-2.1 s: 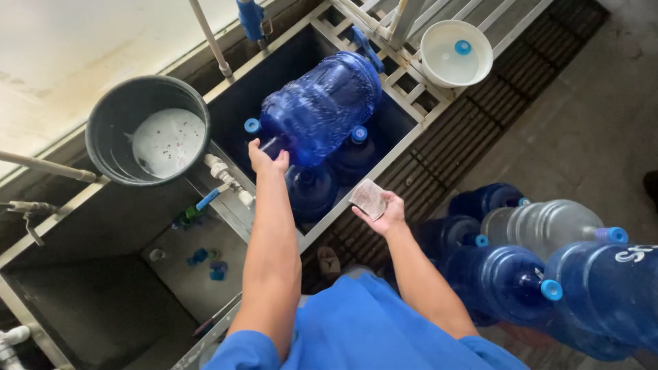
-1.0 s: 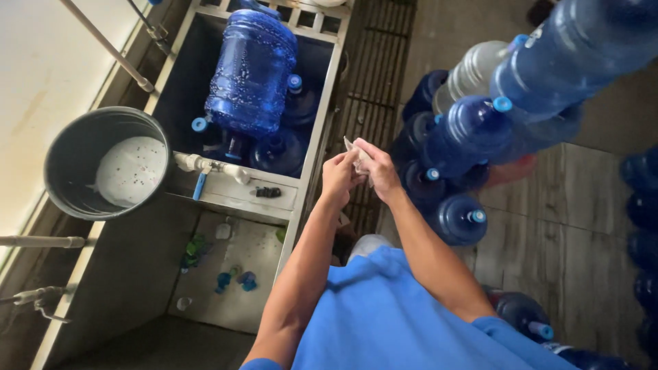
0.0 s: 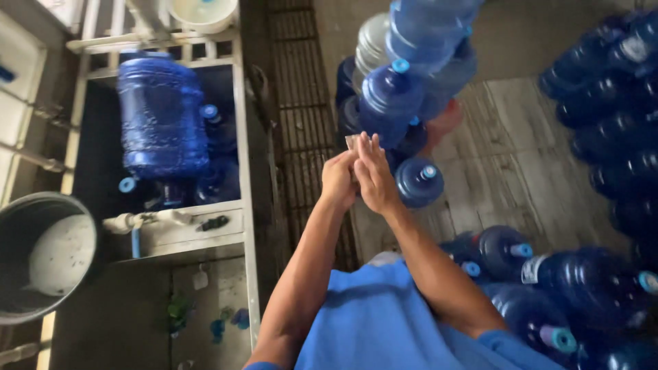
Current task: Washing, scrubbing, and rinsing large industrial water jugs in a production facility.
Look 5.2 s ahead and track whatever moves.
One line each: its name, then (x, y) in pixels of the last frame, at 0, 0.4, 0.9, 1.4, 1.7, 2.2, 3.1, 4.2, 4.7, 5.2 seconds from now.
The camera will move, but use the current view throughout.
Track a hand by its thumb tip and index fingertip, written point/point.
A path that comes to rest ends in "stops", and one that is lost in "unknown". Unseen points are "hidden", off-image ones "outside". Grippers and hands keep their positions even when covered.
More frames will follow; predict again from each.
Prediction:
beige scrubbing pad: (356, 149) (434, 146) (486, 147) (440, 165) (432, 156) (430, 163) (378, 26) (7, 172) outside outside
blue water jug with white logo: (418, 182) (418, 182) (418, 182) (418, 182) (416, 177) (412, 187) (309, 163) (175, 293) (174, 285) (134, 300)
left hand: (356, 152)/(362, 153) (420, 144)/(425, 149) (492, 141)/(491, 145) (450, 146)/(443, 153) (438, 154)/(432, 163) (422, 173)/(413, 175) (345, 68)/(300, 62) outside outside outside
right hand: (358, 164)/(357, 139) (422, 165)/(430, 135) (480, 137)/(477, 143) (441, 168)/(444, 154) (433, 159)/(435, 146) (436, 163)/(427, 156) (373, 17)/(352, 12) (7, 184)/outside (3, 187)/outside outside

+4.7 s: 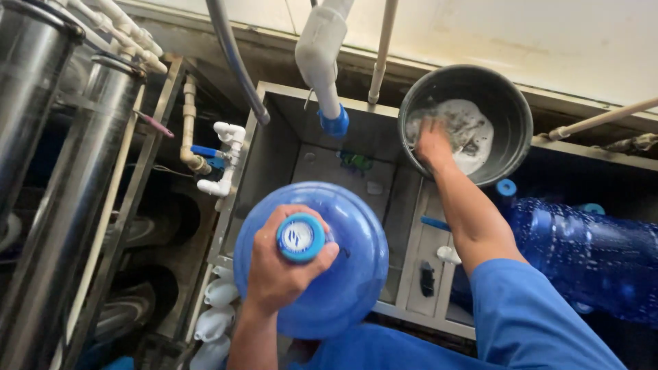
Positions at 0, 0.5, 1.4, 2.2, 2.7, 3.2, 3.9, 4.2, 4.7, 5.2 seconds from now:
beige scrubbing pad: (429, 146) (420, 150) hidden (336, 169) (323, 193) (306, 222) (309, 240) (317, 239) (329, 237) hidden
blue water jug with white logo: (311, 262) (306, 233) (313, 225) (316, 219) (314, 228) (315, 214) (320, 217) (333, 220) (324, 213) (337, 230)
left hand: (335, 250)/(319, 221) (327, 204)/(306, 184) (329, 167)/(321, 149) (340, 154)/(337, 132) (331, 184)/(334, 162) (336, 143)/(317, 125) (352, 144)/(328, 133) (348, 176)/(346, 155) (355, 142)/(335, 127) (355, 190)/(366, 168)
right hand: (423, 135)/(427, 118) (450, 132)/(418, 127) (319, 163)/(311, 160) (342, 182)/(342, 176) (359, 209)/(358, 190) (287, 235)/(291, 213) (290, 247)/(305, 223) (379, 239)/(373, 237) (319, 241)/(328, 224) (387, 200)/(380, 189)

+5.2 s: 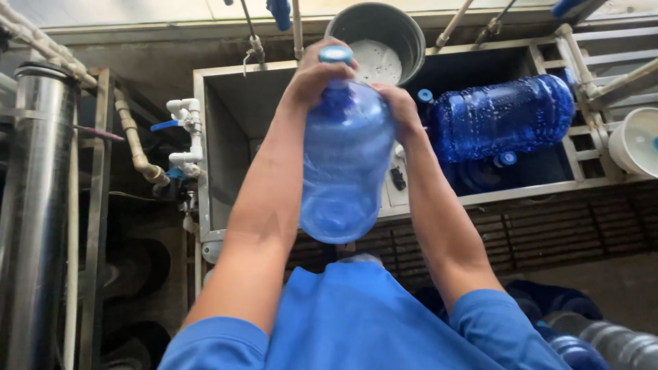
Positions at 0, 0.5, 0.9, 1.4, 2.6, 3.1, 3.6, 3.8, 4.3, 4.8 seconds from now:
beige scrubbing pad: hidden hidden hidden hidden (387, 158) (372, 161) (354, 165) (355, 146) (358, 93) (331, 134)
blue water jug with white logo: (344, 156) (339, 147) (339, 150) (337, 144) (339, 142) (332, 148) (325, 142) (340, 144) (336, 164) (335, 146)
left hand: (348, 74)/(350, 54) (343, 60)/(333, 48) (336, 67)/(332, 42) (337, 58)/(327, 49) (344, 54)/(333, 47) (337, 59)/(326, 35) (326, 51)/(311, 38) (350, 71)/(348, 50) (332, 87)/(356, 59) (356, 46)/(338, 36)
right hand: (377, 88)/(368, 86) (358, 158)/(377, 141) (376, 83)/(366, 85) (325, 182)/(337, 163) (380, 159)/(392, 143) (365, 84)/(356, 81) (341, 164)/(365, 146) (381, 179)/(375, 168) (358, 97)/(357, 86) (315, 132)/(325, 109)

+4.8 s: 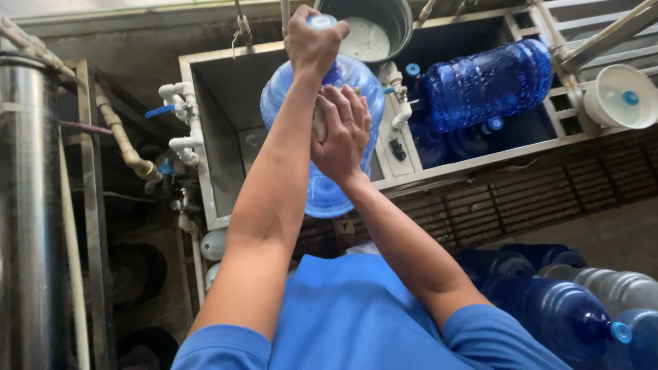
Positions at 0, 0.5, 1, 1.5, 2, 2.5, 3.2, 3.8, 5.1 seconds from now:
beige scrubbing pad: (323, 121) (341, 62) (354, 178) (344, 64) hidden hidden hidden hidden hidden
blue water jug with white logo: (325, 134) (326, 130) (321, 134) (333, 140) (322, 136) (326, 144) (333, 147) (335, 140) (182, 208)
left hand: (342, 26)/(322, 16) (327, 43)/(327, 17) (314, 31)/(310, 19) (328, 45)/(333, 33) (321, 18)/(302, 17) (324, 35)/(312, 29) (332, 37)/(306, 27) (336, 60)/(322, 48) (112, 231)/(74, 230)
right hand: (306, 120)/(315, 95) (349, 59)/(338, 50) (350, 173)/(346, 179) (342, 58)/(332, 52) (371, 163)/(360, 171) (334, 80)/(327, 68) (374, 178)/(373, 173) (331, 83)/(330, 68) (226, 137)/(219, 137)

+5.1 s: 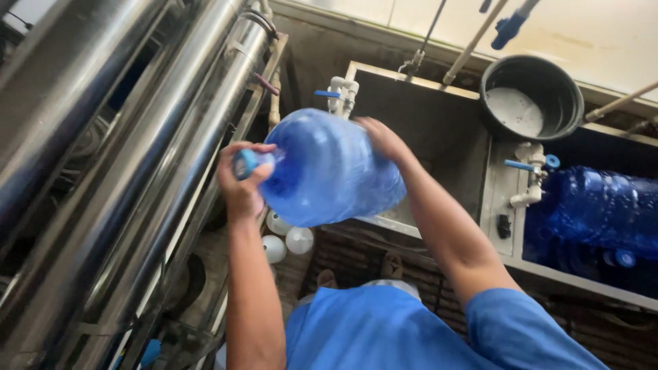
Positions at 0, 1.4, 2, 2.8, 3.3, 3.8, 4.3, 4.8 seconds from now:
beige scrubbing pad: hidden hidden hidden hidden hidden hidden (621, 303) (623, 286)
blue water jug with white logo: (331, 170) (318, 173) (307, 174) (462, 236) outside outside outside outside
left hand: (274, 162)/(249, 148) (228, 163)/(208, 164) (219, 170)/(194, 153) (365, 199)/(341, 163) (431, 268)/(407, 217) (563, 152)/(548, 141) (600, 167)/(602, 172) (609, 152)/(584, 157)
right hand: (365, 126)/(356, 123) (280, 174)/(270, 153) (383, 158)/(382, 153) (430, 190)/(419, 195) (469, 199)/(466, 212) (631, 254)/(615, 258) (647, 300)/(628, 289) (653, 284)/(631, 275)

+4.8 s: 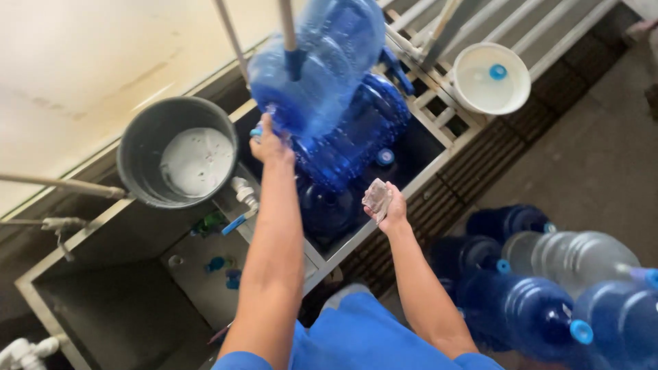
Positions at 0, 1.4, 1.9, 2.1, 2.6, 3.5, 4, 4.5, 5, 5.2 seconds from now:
beige scrubbing pad: (377, 198) (392, 341) outside outside outside outside outside outside outside outside
blue water jug with white logo: (314, 62) (310, 48) stops
light blue water jug: (622, 324) (622, 324) (622, 324) (622, 324) (622, 324) (622, 324) outside outside outside (583, 357)
left hand: (264, 111)/(259, 126) (363, 261)/(367, 260) outside outside outside outside outside outside outside outside
right hand: (390, 179)/(376, 183) (416, 342)/(403, 332) outside outside outside outside outside outside outside outside

